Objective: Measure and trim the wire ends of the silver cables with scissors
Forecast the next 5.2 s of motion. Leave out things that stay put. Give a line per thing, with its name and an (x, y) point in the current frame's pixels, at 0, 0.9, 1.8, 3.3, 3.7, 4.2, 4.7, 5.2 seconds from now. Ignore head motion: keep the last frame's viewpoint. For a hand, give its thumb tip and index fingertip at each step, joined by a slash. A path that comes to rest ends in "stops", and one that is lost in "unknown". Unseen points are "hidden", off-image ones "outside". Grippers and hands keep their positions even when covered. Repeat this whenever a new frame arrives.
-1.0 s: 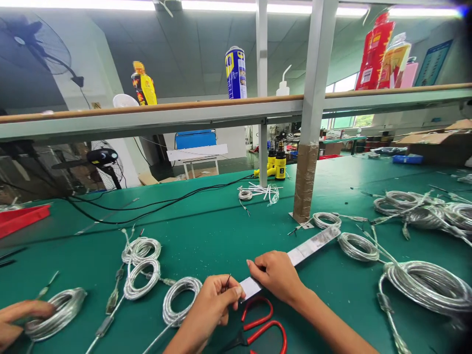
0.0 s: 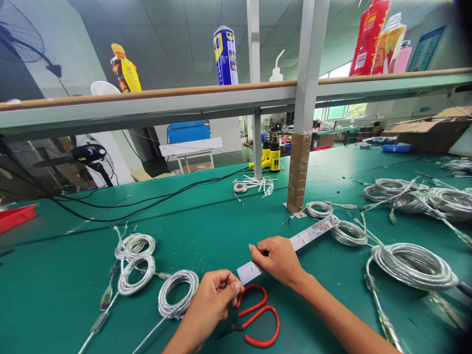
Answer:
left hand: (244, 279)/(240, 293) (250, 284)/(237, 276) (250, 286)/(262, 298) (239, 275)/(230, 278) (236, 272)/(238, 284) (227, 261)/(232, 265) (227, 261)/(232, 263) (227, 260)/(229, 261)
right hand: (252, 245)/(268, 262) (260, 238)/(271, 256) (254, 245)/(269, 263) (236, 273)/(227, 276) (231, 261)/(226, 265) (221, 284)/(220, 291) (216, 288)/(218, 295) (214, 295)/(225, 298)

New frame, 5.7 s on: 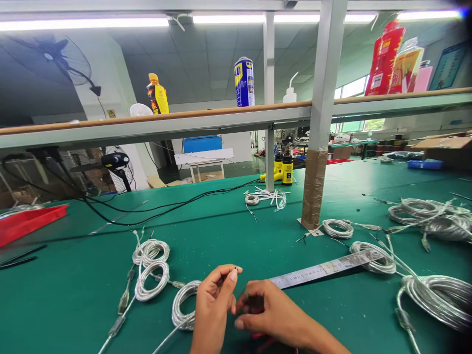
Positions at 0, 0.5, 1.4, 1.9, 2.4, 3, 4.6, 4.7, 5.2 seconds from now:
red-handled scissors: (258, 336) (259, 339) (263, 296) (263, 297) (262, 297) (260, 297) (251, 324) stops
coiled silver cable: (191, 305) (191, 305) (191, 305) (190, 304) (191, 305) (190, 305) (154, 252) stops
coiled silver cable: hidden hidden hidden hidden hidden hidden (370, 284) (370, 284) (350, 261)
left hand: (239, 271)/(241, 271) (240, 272)/(243, 272) (238, 269)/(242, 275) (242, 272)/(245, 281) stops
right hand: (238, 327)/(238, 320) (271, 341)/(262, 334) (246, 290)/(265, 292) (245, 293)/(267, 296) (244, 292)/(268, 298) (241, 288)/(267, 301) (291, 257)/(288, 253) (326, 252)/(315, 246) (362, 246)/(352, 239)

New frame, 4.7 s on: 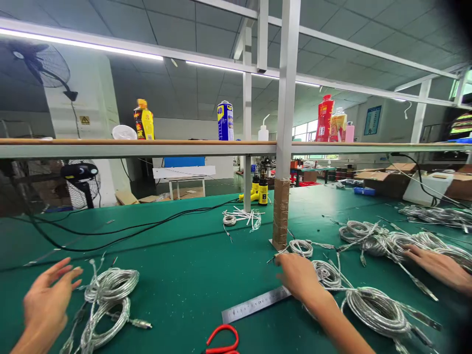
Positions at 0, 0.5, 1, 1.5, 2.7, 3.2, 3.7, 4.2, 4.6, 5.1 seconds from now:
coiled silver cable: (317, 299) (303, 279) (175, 288) outside outside stops
left hand: (87, 254)/(77, 258) (200, 279)/(201, 266) (176, 275)/(177, 272) (107, 347)/(104, 350) (212, 317)/(219, 325) (206, 301)/(207, 313) (206, 301)/(209, 305) (204, 300)/(205, 304) (209, 306)/(210, 312) (211, 304)/(213, 314)
right hand: (287, 272)/(279, 267) (312, 265)/(306, 259) (197, 284)/(199, 287) (187, 314)/(190, 322) (210, 294)/(206, 314) (197, 319)/(197, 327) (191, 333)/(198, 337) (208, 306)/(205, 306) (207, 304)/(206, 308) (211, 298)/(210, 307)

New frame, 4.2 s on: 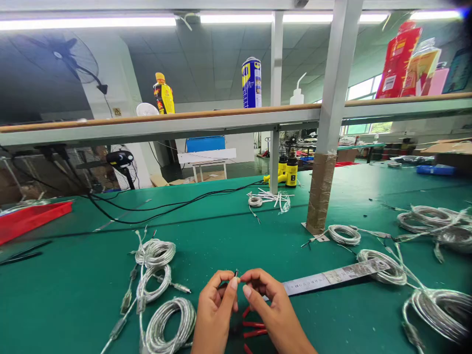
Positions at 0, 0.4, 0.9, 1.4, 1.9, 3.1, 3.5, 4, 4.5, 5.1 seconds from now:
red-handled scissors: (252, 329) (252, 329) (252, 329) (252, 329) (255, 329) (257, 306) (259, 306) (262, 292) (262, 299) (259, 306)
left hand: (240, 279)/(240, 282) (247, 286)/(247, 291) (249, 285)/(250, 293) (244, 281)/(245, 288) (242, 279)/(246, 286) (233, 272)/(235, 281) (233, 273)/(236, 281) (237, 273)/(239, 277) (236, 273)/(240, 282) (237, 276)/(238, 286)
right hand: (246, 286)/(241, 285) (244, 284)/(242, 287) (248, 278)/(246, 286) (250, 270)/(249, 280) (265, 342)/(259, 331) (240, 303)/(264, 308) (241, 301)/(266, 308) (247, 282)/(269, 295) (247, 292)/(268, 296) (242, 303)/(265, 307)

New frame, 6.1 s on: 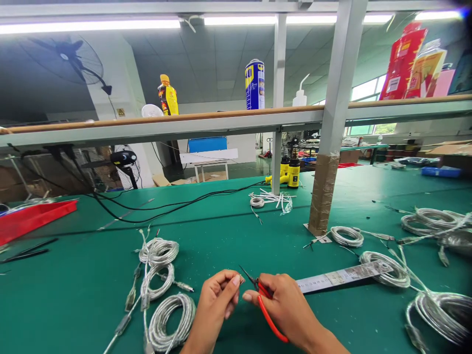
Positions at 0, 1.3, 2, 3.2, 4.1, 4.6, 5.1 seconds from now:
steel ruler: (327, 280) (317, 276) (325, 265) (320, 269) (321, 268) (319, 269) (317, 270)
red-handled scissors: (263, 300) (289, 343) stops
left hand: (241, 273)/(244, 284) (254, 297)/(254, 310) (257, 301)/(256, 315) (256, 302)/(255, 316) (257, 298)/(251, 307) (260, 303)/(256, 316) (263, 301)/(260, 316)
right hand: (246, 287)/(268, 302) (267, 257)/(286, 287) (277, 258)/(291, 279) (272, 264)/(289, 285) stops

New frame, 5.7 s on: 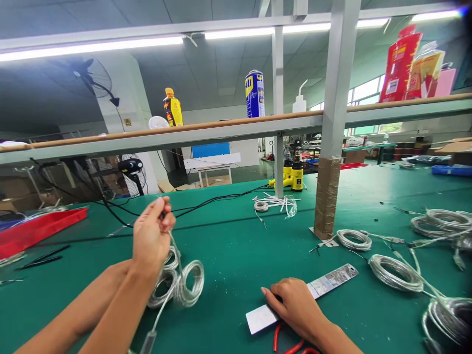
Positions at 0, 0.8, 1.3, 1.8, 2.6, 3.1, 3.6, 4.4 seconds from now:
steel ruler: (307, 294) (279, 297) stops
coiled silver cable: (190, 283) (167, 257) stops
coiled silver cable: (395, 273) (395, 273) (396, 269) (397, 210) (196, 304) (208, 342) (224, 339) (226, 340)
right hand: (265, 286)/(278, 305) (250, 291)/(247, 285) (383, 266)/(372, 259) (373, 222)/(394, 212) (236, 324)/(229, 300) (250, 283)/(242, 289) (255, 282)/(249, 289) (253, 288)/(247, 283)

